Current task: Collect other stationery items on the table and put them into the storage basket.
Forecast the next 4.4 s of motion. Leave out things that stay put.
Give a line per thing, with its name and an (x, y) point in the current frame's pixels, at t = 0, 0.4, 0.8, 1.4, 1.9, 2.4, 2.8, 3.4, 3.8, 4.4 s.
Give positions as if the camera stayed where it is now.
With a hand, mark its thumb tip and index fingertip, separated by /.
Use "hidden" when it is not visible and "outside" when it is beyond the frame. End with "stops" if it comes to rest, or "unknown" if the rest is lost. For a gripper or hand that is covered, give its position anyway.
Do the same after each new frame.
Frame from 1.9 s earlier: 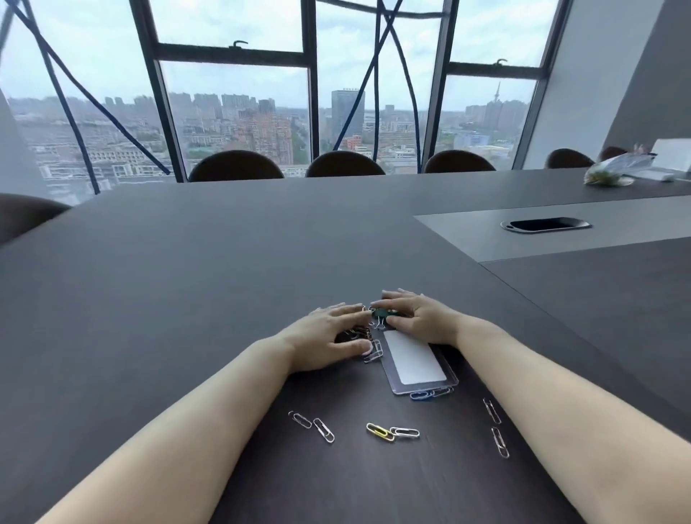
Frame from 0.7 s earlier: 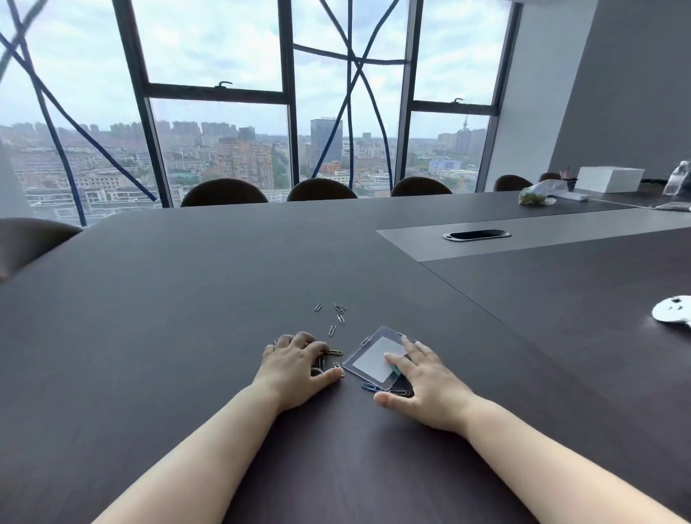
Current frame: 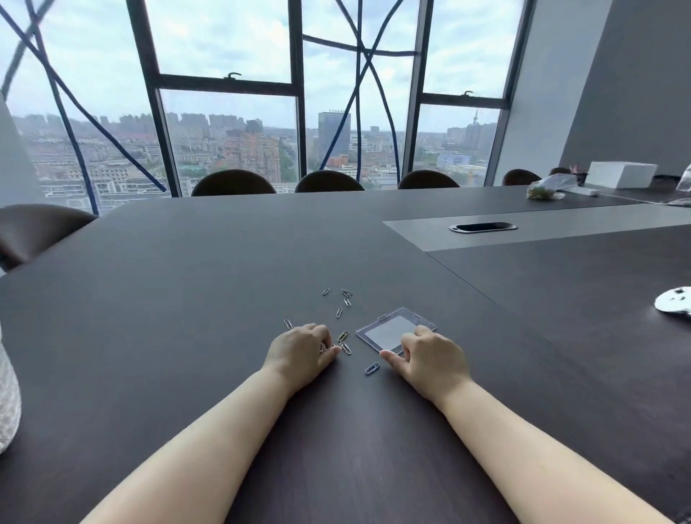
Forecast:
clear card holder with white card: (393, 331) (393, 331) (393, 331) (393, 331) (393, 331) (393, 331) (385, 333) (367, 301) (225, 276) hidden
handful of assorted clips: (323, 347) (269, 331) outside outside outside hidden hidden hidden hidden hidden
handful of binder clips: (405, 353) (384, 334) (157, 283) outside outside hidden hidden hidden hidden hidden
bunch of colored paper clips: (305, 357) (284, 363) stops
left hand: (339, 339)/(327, 338) (294, 320)/(276, 337) outside outside outside (31, 363)/(37, 364) (306, 371)/(309, 339) (306, 370)/(301, 334) (132, 417)/(145, 395) outside
right hand: (382, 345)/(406, 352) (354, 316)/(390, 345) (140, 232)/(156, 288) outside outside (179, 325)/(190, 334) (378, 352)/(394, 330) (396, 314)/(388, 295) (257, 275)/(254, 264) outside

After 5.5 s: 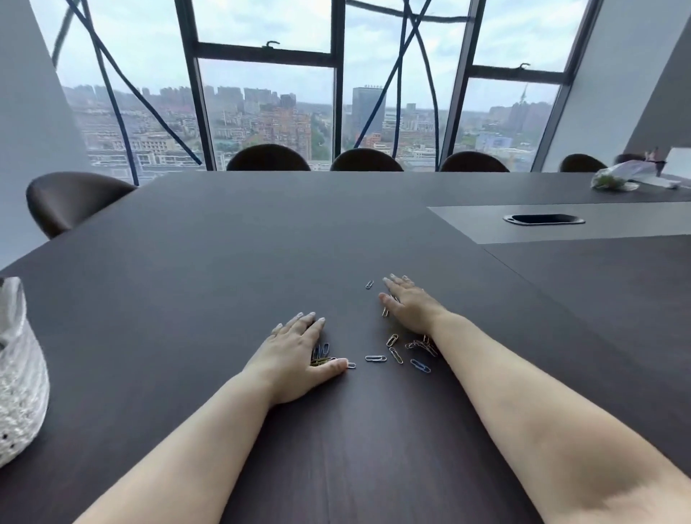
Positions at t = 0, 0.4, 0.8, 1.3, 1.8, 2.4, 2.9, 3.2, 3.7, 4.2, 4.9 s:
bunch of colored paper clips: (322, 354) (319, 353) (339, 364) (332, 363) (328, 367) outside outside hidden hidden hidden hidden
bunch of colored paper clips: (410, 346) (399, 347) (404, 359) (403, 356) (407, 359) hidden hidden hidden hidden hidden hidden
left hand: (347, 357)/(324, 310) (345, 357)/(329, 313) (359, 377)/(353, 332) (352, 351)/(331, 349) (348, 350)/(327, 363) outside outside outside outside (115, 353)/(114, 366) (363, 345)/(374, 351)
right hand: (380, 296)/(386, 278) (373, 318)/(358, 315) (391, 380)/(402, 319) (377, 341)/(392, 341) (384, 332)/(412, 351) (77, 239)/(107, 291) outside outside outside (265, 319)/(268, 322) (433, 370)/(427, 373)

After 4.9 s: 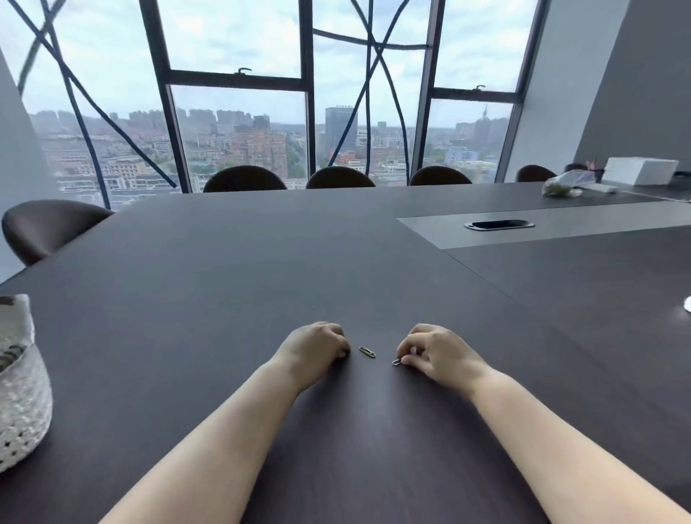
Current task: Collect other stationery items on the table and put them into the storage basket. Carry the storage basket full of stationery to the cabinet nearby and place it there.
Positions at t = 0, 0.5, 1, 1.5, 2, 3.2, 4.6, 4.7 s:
white woven storage basket: (21, 380) (21, 380) (21, 380) (21, 380) (21, 380) outside hidden hidden
yellow paper clip: (367, 352) (367, 352) (365, 359) (135, 319) hidden hidden hidden hidden
left hand: (340, 339)/(351, 345) (355, 347)/(355, 338) (368, 354)/(359, 351) (132, 324)/(142, 321) outside outside unknown
right hand: (401, 356)/(396, 359) (404, 348)/(404, 349) (410, 341)/(398, 334) (287, 355)/(291, 355) outside (8, 312)/(7, 296) unknown

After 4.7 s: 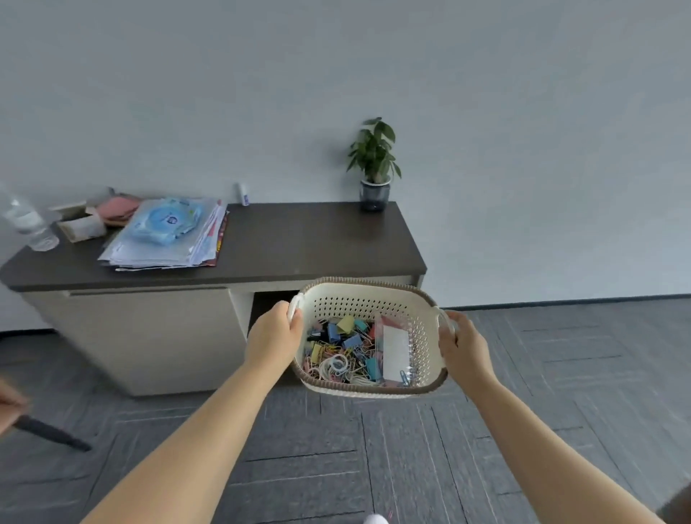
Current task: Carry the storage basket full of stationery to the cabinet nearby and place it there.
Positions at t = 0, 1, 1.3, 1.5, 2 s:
white woven storage basket: (368, 338) (307, 211) (311, 205) (314, 200) (314, 197)
left hand: (297, 305)/(291, 325) (266, 194)/(264, 201) (276, 190)/(273, 194) (279, 186)/(276, 190) (278, 182)/(275, 187)
right hand: (443, 324)/(443, 312) (342, 196)/(343, 192) (343, 188)/(346, 185) (345, 184)/(348, 182) (345, 179)/(349, 180)

